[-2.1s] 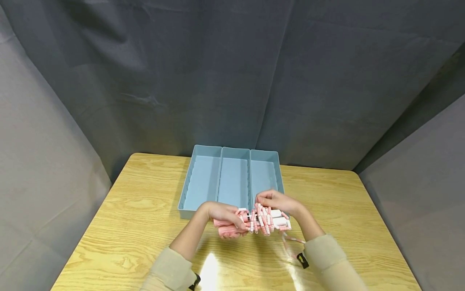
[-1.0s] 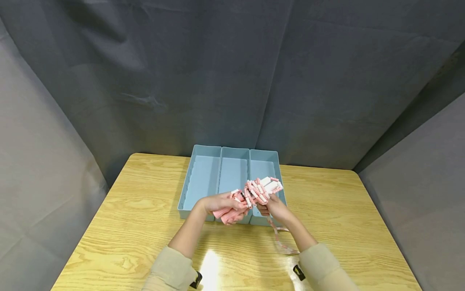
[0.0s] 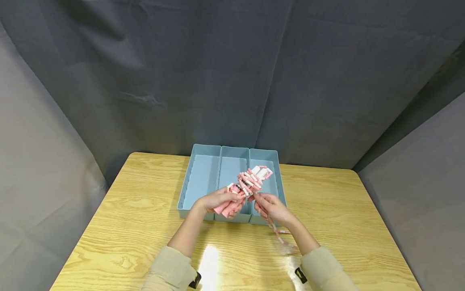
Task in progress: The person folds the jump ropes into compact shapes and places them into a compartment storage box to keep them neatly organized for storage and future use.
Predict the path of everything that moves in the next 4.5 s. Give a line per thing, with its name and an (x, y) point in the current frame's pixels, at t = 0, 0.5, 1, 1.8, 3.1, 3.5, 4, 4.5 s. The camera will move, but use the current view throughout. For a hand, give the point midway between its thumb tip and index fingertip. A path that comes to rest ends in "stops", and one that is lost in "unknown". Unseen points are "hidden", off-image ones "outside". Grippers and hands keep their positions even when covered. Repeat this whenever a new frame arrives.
pink and white beaded jump rope: (245, 188) (242, 184) (239, 182) (236, 180) (235, 180) (237, 182) (242, 189) (245, 199)
left hand: (247, 200) (246, 196) (243, 194) (241, 192) (240, 193) (242, 193) (244, 201) (246, 211)
right hand: (259, 198) (258, 201) (258, 203) (263, 201) (275, 205) (275, 204) (274, 201) (272, 196)

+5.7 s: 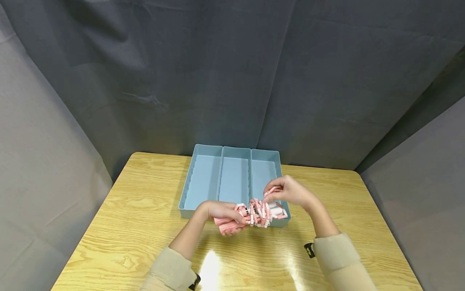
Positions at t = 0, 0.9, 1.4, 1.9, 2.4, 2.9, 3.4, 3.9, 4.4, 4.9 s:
pink and white beaded jump rope: (253, 215) (254, 215) (252, 212) (249, 206) (248, 202) (248, 201) (249, 199) stops
left hand: (250, 224) (250, 224) (248, 221) (246, 216) (246, 213) stops

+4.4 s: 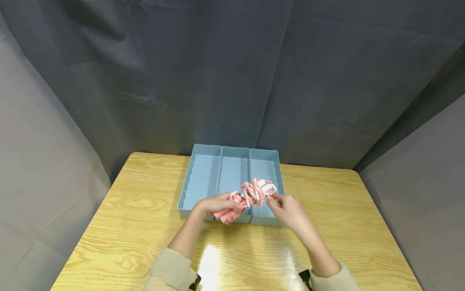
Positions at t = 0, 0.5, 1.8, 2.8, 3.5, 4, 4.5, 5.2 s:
pink and white beaded jump rope: (247, 198) (248, 198) (249, 201) (251, 206) (251, 206) (254, 207) stops
left hand: (246, 210) (247, 210) (250, 213) (251, 218) stops
right hand: (274, 197) (271, 196) (274, 194) (277, 186) (277, 185) (278, 183) (283, 182) (281, 185)

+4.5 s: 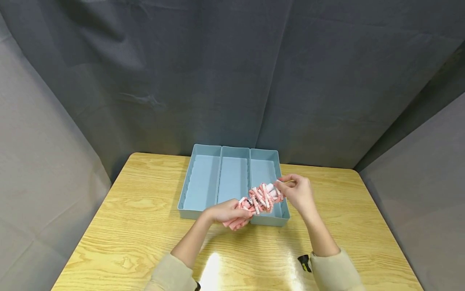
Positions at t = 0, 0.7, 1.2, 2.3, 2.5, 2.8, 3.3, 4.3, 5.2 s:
right hand: (282, 182) (281, 185) (283, 192) (282, 194) (282, 195) (283, 195) (282, 194) (279, 189) (281, 183)

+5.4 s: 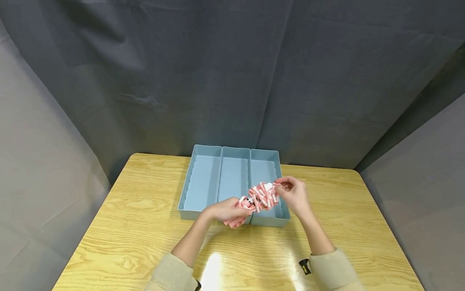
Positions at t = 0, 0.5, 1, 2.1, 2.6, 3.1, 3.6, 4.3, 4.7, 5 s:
left hand: (252, 216) (253, 216) (252, 217) (253, 215) (253, 214) (249, 219) (248, 223) stops
right hand: (281, 184) (281, 183) (281, 186) (279, 186) (282, 180) (283, 191) (285, 201) (284, 196) (280, 194) (279, 196)

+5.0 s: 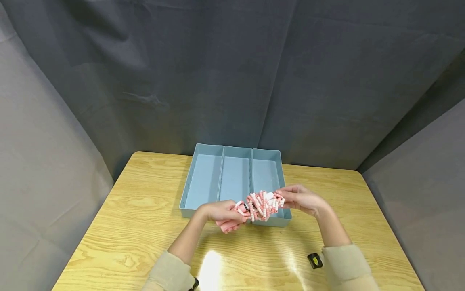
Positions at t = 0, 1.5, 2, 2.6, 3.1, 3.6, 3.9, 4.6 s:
pink and white beaded jump rope: (253, 209) (252, 209) (251, 209) (248, 200) (243, 187) (243, 183) stops
left hand: (247, 223) (249, 223) (248, 223) (249, 214) (251, 199) (253, 194) (253, 191) (254, 187)
right hand: (281, 195) (285, 187) (280, 187) (288, 175) (290, 181) (291, 189) stops

